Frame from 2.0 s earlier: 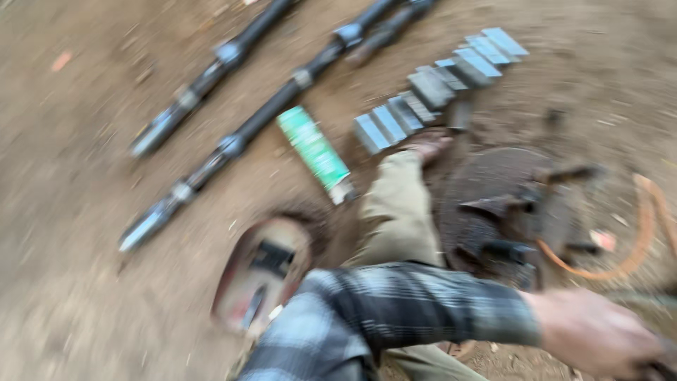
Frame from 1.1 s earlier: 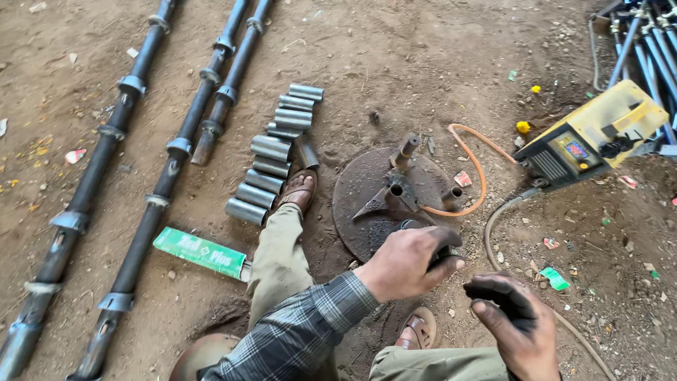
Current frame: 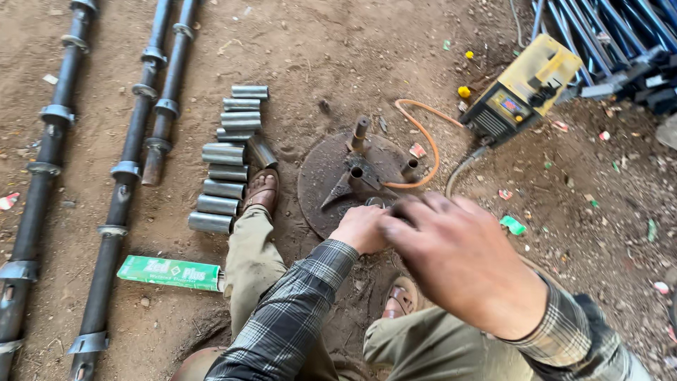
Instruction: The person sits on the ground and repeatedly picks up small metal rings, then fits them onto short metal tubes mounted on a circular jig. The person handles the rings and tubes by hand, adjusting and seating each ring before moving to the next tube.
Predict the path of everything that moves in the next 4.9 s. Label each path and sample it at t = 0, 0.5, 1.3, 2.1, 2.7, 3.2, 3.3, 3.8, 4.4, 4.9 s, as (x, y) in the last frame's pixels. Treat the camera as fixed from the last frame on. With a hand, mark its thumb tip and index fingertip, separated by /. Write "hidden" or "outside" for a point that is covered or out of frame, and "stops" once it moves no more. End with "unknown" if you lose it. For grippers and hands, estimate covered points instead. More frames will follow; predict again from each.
left hand: (388, 234)/(388, 224) (383, 233)/(384, 228) (390, 240)/(387, 229) (411, 253)/(406, 243) (397, 249)/(390, 236) (396, 234)/(391, 232) (392, 226)/(389, 223) (380, 204)/(371, 187) (380, 192)/(373, 177) (390, 188)/(384, 175)
right hand: (405, 253)/(387, 223) (376, 341)/(354, 320) (348, 342)/(331, 316) (425, 247)/(408, 210) (406, 236)/(391, 199) (404, 229)/(393, 202) (403, 224)/(395, 200) (366, 264)/(364, 248) (334, 247)/(341, 241) (346, 241)/(348, 238)

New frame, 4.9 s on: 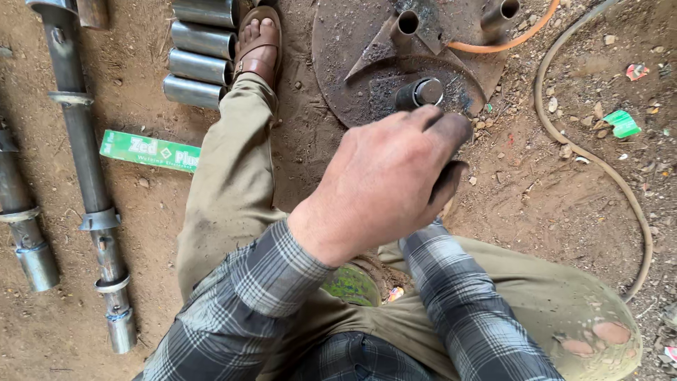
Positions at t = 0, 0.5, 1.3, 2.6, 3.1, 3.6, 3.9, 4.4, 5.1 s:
small tan ring-like piece: hidden hidden (469, 138) hidden (492, 88) (492, 94) (496, 103) (479, 157) (480, 157)
left hand: (460, 169)/(454, 137) (394, 160)/(394, 128) (467, 160)/(456, 140) (472, 129)/(454, 117) (473, 116)/(459, 99) (479, 128)/(470, 108) (469, 120)/(470, 110) (468, 155)/(454, 139) (475, 158)/(462, 145)
right hand: (366, 162)/(370, 155) (381, 146)/(375, 138) (476, 138)/(473, 123) (484, 113)/(484, 77) (496, 81)/(489, 66) (498, 95)/(496, 75) (516, 117)/(506, 103) (497, 168)/(488, 142) (502, 167)/(492, 145)

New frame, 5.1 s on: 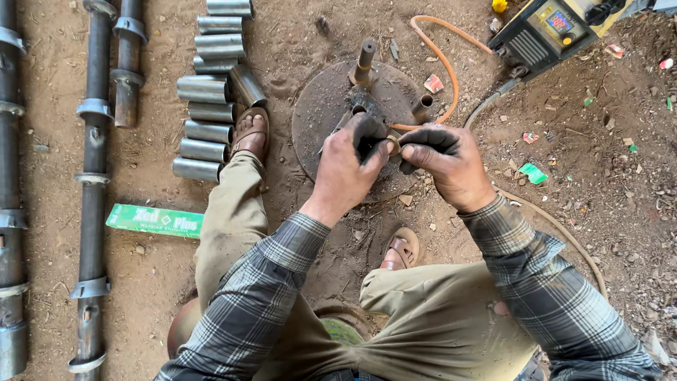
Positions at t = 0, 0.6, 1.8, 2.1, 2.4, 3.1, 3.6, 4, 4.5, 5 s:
left hand: (388, 143)/(380, 138) (390, 145)/(382, 138) (388, 144)/(381, 139) (387, 144)/(380, 137) (389, 136)/(379, 130) (397, 148)/(393, 138) stops

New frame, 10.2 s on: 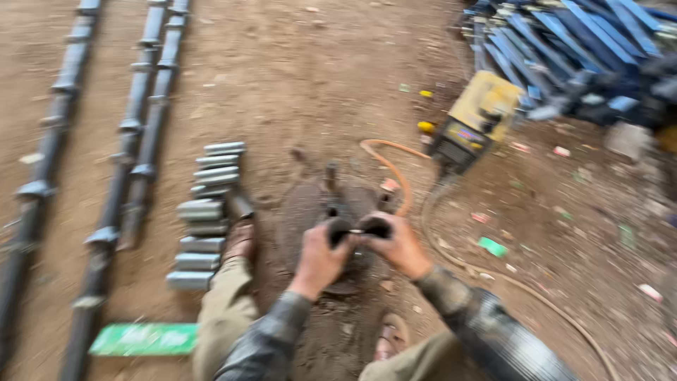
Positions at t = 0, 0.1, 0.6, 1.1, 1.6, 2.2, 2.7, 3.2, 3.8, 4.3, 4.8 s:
small tan ring-like piece: (357, 232) (358, 229) (367, 219) (364, 224) (352, 234) (352, 233) (347, 230) (354, 229) (355, 232) (348, 233) (358, 231)
left hand: (353, 239)/(351, 234) (356, 241)/(355, 234) (359, 228)/(359, 223) (359, 228)/(355, 220) (350, 234)/(351, 231) (350, 235)/(351, 232) (343, 232)/(343, 231) (349, 231)/(347, 228) (353, 233)/(353, 229) (344, 235)/(342, 226) (355, 238)/(352, 229)
right hand: (362, 241)/(362, 232) (370, 238)/(369, 231) (376, 219)/(376, 216) (371, 223)/(368, 216) (358, 235)/(358, 227) (356, 237)/(357, 230) (352, 234)/(351, 228) (360, 232)/(360, 226) (361, 232)/(361, 229) (355, 232)/(353, 227) (360, 233)/(358, 228)

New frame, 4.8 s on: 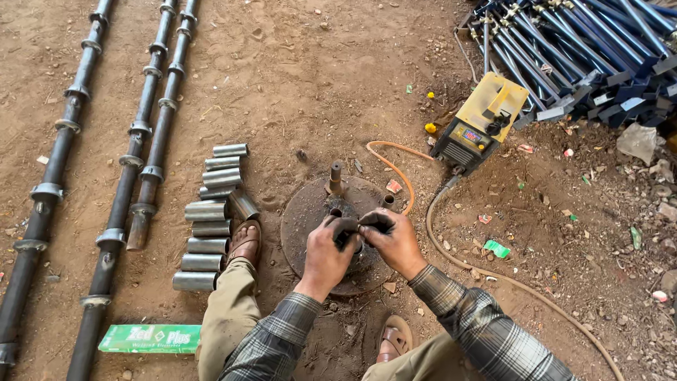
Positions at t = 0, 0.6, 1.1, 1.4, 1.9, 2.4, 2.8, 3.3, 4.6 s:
small tan ring-like piece: (360, 229) (352, 232) (354, 233) (361, 233) (363, 231) (361, 234) (349, 237) (360, 237) (359, 234)

